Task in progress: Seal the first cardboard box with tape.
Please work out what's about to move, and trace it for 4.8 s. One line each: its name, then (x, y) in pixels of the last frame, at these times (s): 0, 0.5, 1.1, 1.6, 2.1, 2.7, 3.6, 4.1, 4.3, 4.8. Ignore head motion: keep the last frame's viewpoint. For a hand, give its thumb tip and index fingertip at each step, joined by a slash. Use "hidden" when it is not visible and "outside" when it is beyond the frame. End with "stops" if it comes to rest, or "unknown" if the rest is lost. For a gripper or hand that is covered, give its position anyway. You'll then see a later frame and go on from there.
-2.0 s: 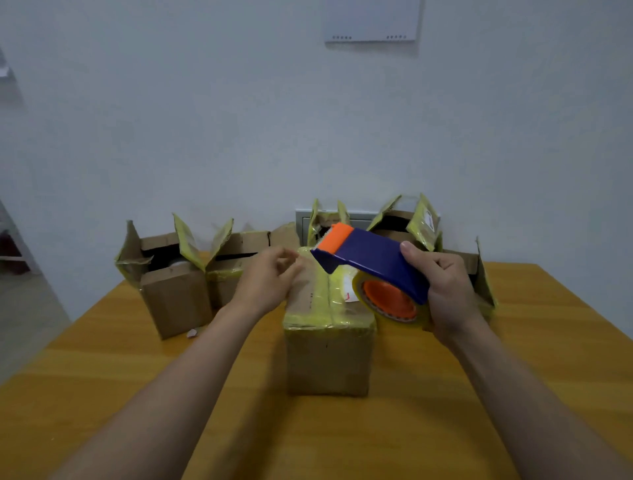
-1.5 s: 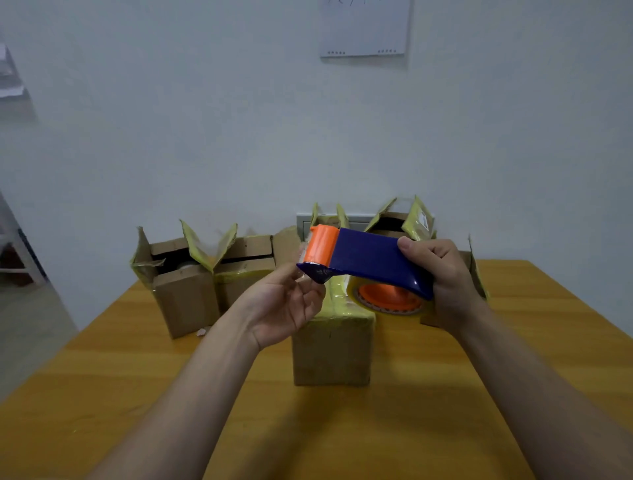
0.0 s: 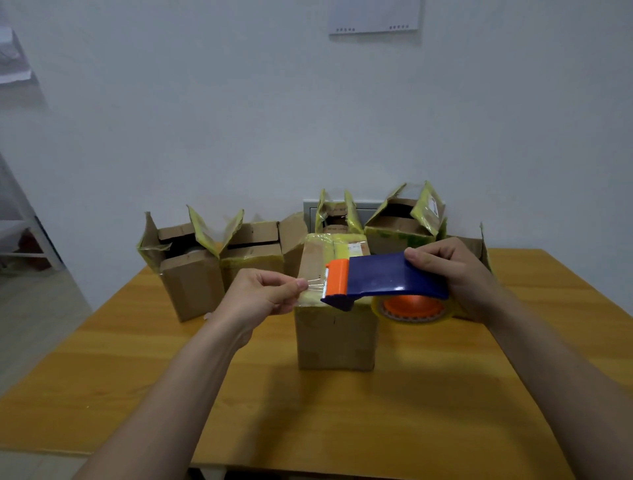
blue and orange tape dispenser: (390, 281) (388, 280) (380, 280) (380, 283) (417, 287) (455, 293) (435, 291) (410, 245) (387, 235) (338, 231)
tall cardboard box with white top label: (336, 306) (336, 306) (336, 306) (336, 306) (336, 306) (336, 306) (336, 306) (328, 305) (325, 303) (317, 309)
left hand: (304, 282)/(305, 288) (311, 283)/(307, 288) (305, 289)/(289, 257) (323, 267)/(318, 249) (324, 267)/(322, 252) (359, 272)/(336, 253) (389, 288)/(344, 254) (364, 302)/(356, 256) (347, 307)/(337, 281) (316, 299)/(318, 309)
right hand: (407, 248)/(395, 273) (387, 251)/(384, 270) (371, 250)/(376, 270) (376, 254)/(376, 272) (408, 255)/(413, 275) (443, 259)/(451, 280) (419, 263)/(445, 287) (425, 212)/(424, 250) (410, 204)/(395, 234) (363, 209)/(347, 229)

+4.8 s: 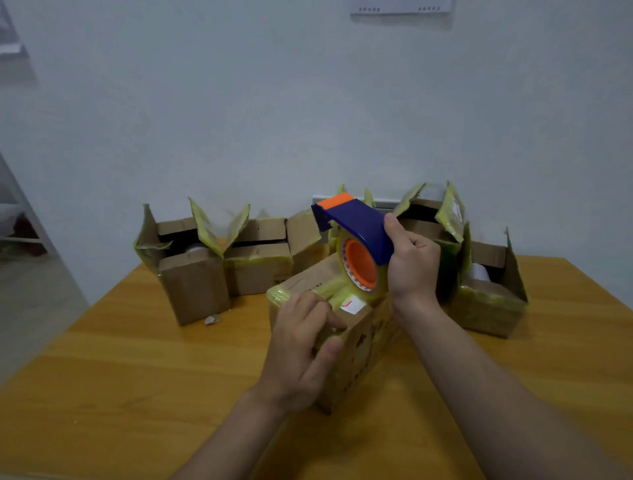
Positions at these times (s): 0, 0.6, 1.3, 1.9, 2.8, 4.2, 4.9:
blue and orange tape dispenser: (360, 238) (342, 245) (342, 245) (341, 244) (341, 247) (525, 264) outside
tall cardboard box with white top label: (334, 325) (329, 329) (326, 322) (325, 323) (326, 326) (452, 413) (588, 337)
left hand: (337, 319)/(336, 326) (277, 266)/(299, 286) (327, 286)/(328, 329) (345, 316)/(330, 330) (325, 305)/(317, 318) (471, 479)/(427, 350) (607, 335)/(593, 294)
right hand: (391, 214)/(371, 235) (373, 228)/(356, 238) (375, 228)/(355, 242) (376, 229)/(355, 239) (377, 231)/(357, 243) (586, 249)/(554, 276) outside

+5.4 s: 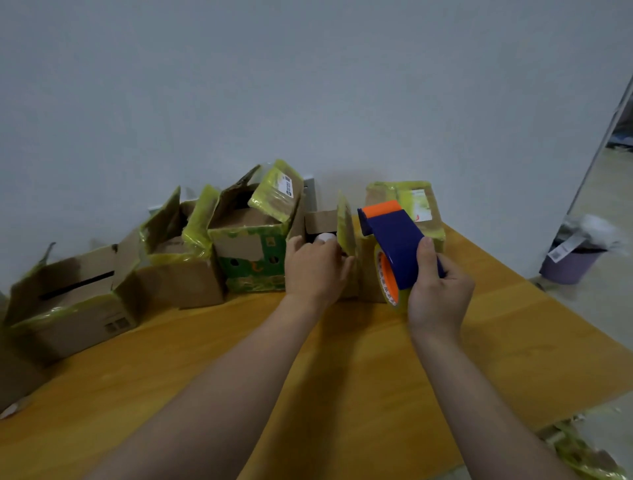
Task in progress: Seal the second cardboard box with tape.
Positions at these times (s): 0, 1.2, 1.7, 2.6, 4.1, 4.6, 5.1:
blue and orange tape dispenser: (396, 248) (138, 352) (152, 338) (162, 328) (158, 337) (174, 339) (180, 340)
low oblong cardboard box: (329, 259) (178, 404) stops
left hand: (352, 253)/(335, 262) (108, 381)/(76, 319) (118, 382)/(114, 380) (33, 356)/(109, 338) (97, 374)/(103, 367) (91, 381)/(95, 384) (101, 411)/(104, 390)
right hand: (428, 240)/(405, 253) (158, 306)/(162, 345) (152, 291)/(166, 323) (168, 291)/(197, 321) (173, 295)/(183, 328) (158, 306)/(181, 322) (147, 311)/(183, 323)

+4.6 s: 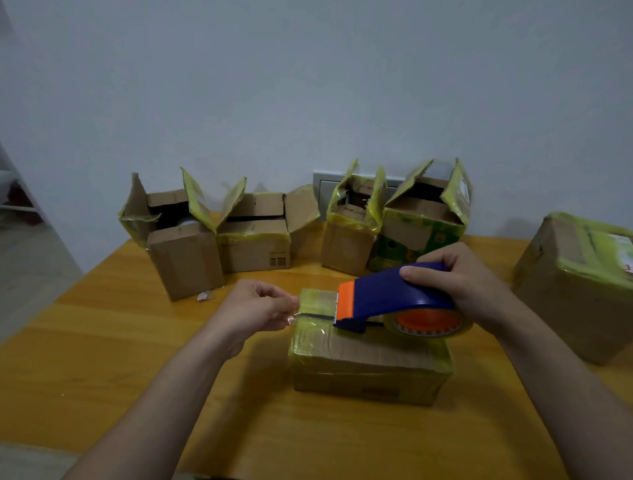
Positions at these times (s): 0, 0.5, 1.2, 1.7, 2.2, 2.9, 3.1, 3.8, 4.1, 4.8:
blue and orange tape dispenser: (401, 299) (396, 301) (391, 297) (421, 300) (448, 300) (492, 319) (488, 323) (509, 335) (486, 322) (483, 305)
low oblong cardboard box: (369, 351) (369, 351) (365, 351) (346, 345) (344, 344) (340, 345) (338, 343) (338, 344) (338, 344) (331, 342)
left hand: (296, 303)/(296, 306) (292, 329)/(287, 312) (352, 375)/(340, 277) (325, 366)/(330, 278) (358, 373)/(348, 279) (389, 383)/(372, 289) (420, 390)/(394, 286) (424, 391)/(404, 297) (425, 393)/(404, 297) (420, 319)/(393, 290)
right hand: (402, 267)/(401, 286) (382, 266)/(393, 287) (399, 264)/(387, 278) (425, 269)/(415, 282) (455, 265)/(443, 283) (505, 283)/(497, 308) (503, 291)/(487, 309) (513, 298)/(511, 324) (468, 283)/(479, 304) (483, 275)/(499, 306)

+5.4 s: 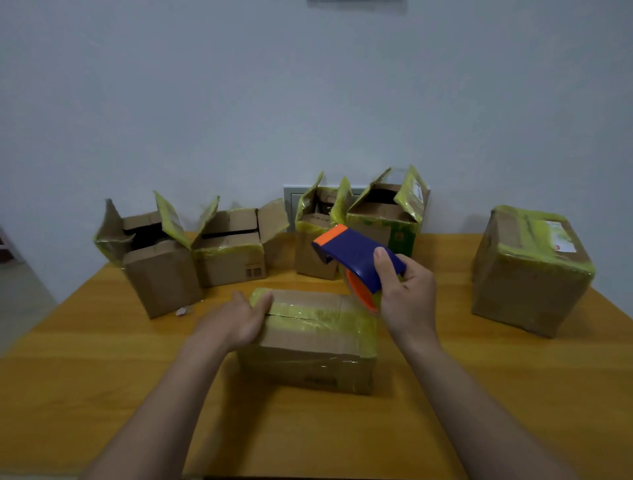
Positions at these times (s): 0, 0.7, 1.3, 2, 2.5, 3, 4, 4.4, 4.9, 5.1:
blue and orange tape dispenser: (360, 261) (347, 271) (353, 270) (398, 283) (380, 290) (359, 284) (351, 297) (355, 301) (350, 300) (370, 298)
low oblong cardboard box: (309, 339) (308, 342) (303, 337) (322, 319) stops
left hand: (268, 290)/(238, 299) (262, 293)/(259, 307) (288, 294)/(276, 271) (338, 355)/(355, 312) (309, 258)/(323, 272) (304, 281)/(321, 271) (292, 296)/(299, 298) (299, 304)/(304, 303) (289, 293)/(291, 300) (283, 299)/(285, 305)
right hand: (379, 249)/(367, 270) (373, 263)/(357, 267) (386, 269)/(362, 266) (434, 278)/(416, 278) (415, 275)/(410, 302) (394, 269)/(371, 273) (380, 271)/(364, 286) (382, 275)/(370, 292) (381, 278)/(364, 294) (394, 272)/(377, 290)

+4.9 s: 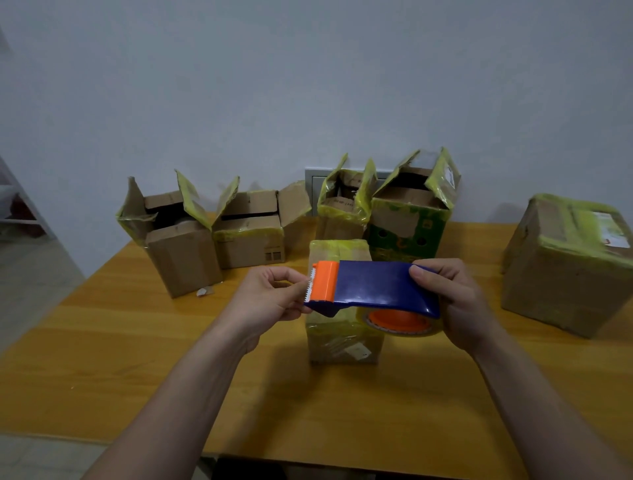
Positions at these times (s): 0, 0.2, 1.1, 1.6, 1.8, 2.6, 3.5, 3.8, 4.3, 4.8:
blue and orange tape dispenser: (378, 291) (399, 289) (403, 301) (400, 301) (402, 304) (466, 305) (450, 285) (428, 258) (376, 241) (375, 244)
low oblong cardboard box: (344, 306) (344, 306) (344, 306) (341, 302) (341, 302) (343, 303) (343, 305) (362, 319) (344, 321) (344, 321)
left hand: (313, 280)/(315, 287) (307, 286)/(308, 292) (321, 307)/(315, 309) (332, 271)/(333, 248) (337, 276)/(334, 254) (378, 288)/(334, 255) (382, 312)/(346, 263) (343, 338)/(368, 277) (354, 287)/(335, 244) (322, 277)/(324, 260)
right hand: (413, 269)/(393, 285) (427, 263)/(408, 282) (409, 272)/(401, 284) (409, 269)/(401, 286) (413, 276)/(408, 292) (479, 272)/(472, 294) (456, 261)/(464, 287) (460, 234)/(443, 258) (391, 232)/(378, 244) (390, 235)/(377, 246)

